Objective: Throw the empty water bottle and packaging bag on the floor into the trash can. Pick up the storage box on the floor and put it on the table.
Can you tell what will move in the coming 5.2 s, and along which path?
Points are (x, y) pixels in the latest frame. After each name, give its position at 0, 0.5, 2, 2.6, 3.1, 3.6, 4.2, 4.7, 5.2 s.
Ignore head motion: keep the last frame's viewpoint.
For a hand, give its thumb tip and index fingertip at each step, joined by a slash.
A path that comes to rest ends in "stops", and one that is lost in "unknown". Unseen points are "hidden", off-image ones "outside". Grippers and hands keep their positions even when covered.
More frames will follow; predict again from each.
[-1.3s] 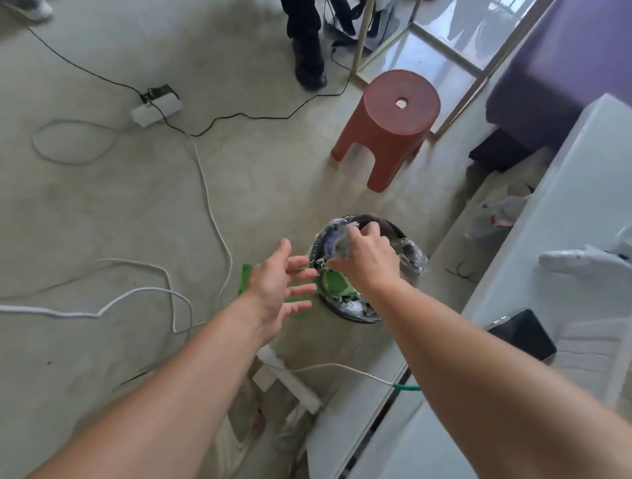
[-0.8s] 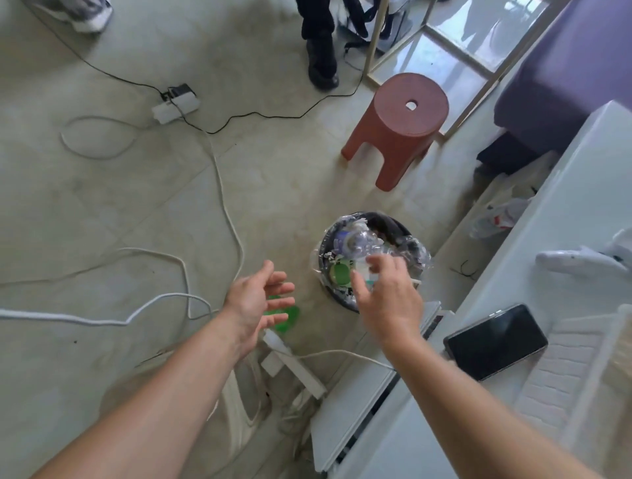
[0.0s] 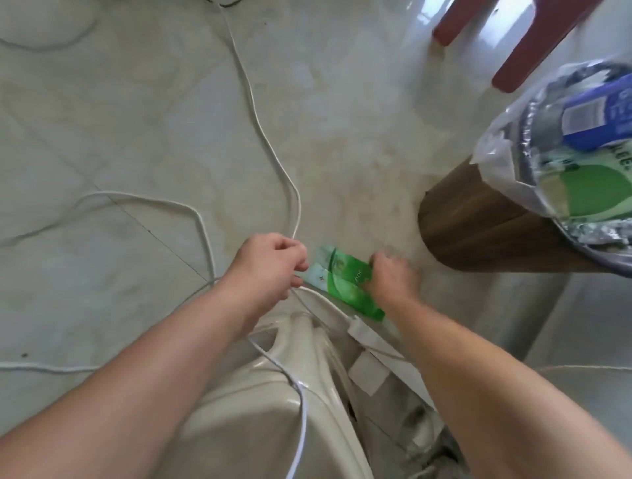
green packaging bag: (345, 281) (470, 201) outside stops
left hand: (301, 249)/(309, 255) (428, 195)/(440, 142) unknown
right hand: (367, 280)/(374, 268) (565, 218)/(601, 235) unknown

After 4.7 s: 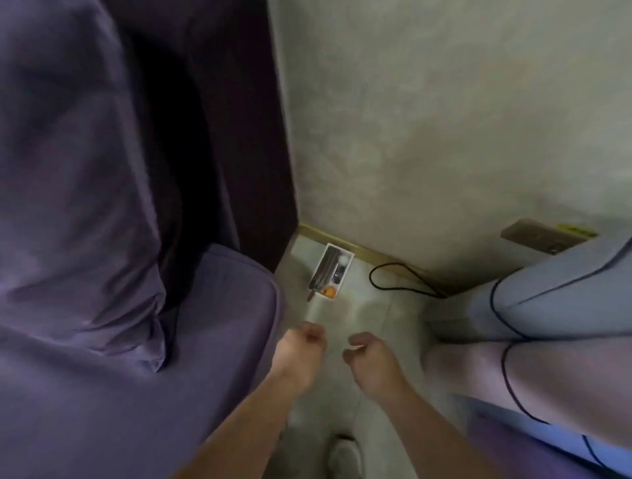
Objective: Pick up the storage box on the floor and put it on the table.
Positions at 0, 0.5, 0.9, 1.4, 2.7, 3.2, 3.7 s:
small white storage box with pouch and items: (332, 272) (331, 271) (346, 310) (328, 342) hidden hidden hidden
left hand: (328, 344)/(332, 336) (324, 295)/(325, 299) (331, 328)/(332, 326) (256, 315)/(273, 311) unknown
right hand: (339, 354)/(342, 343) (325, 304)/(329, 299) (353, 347)/(359, 348) unknown

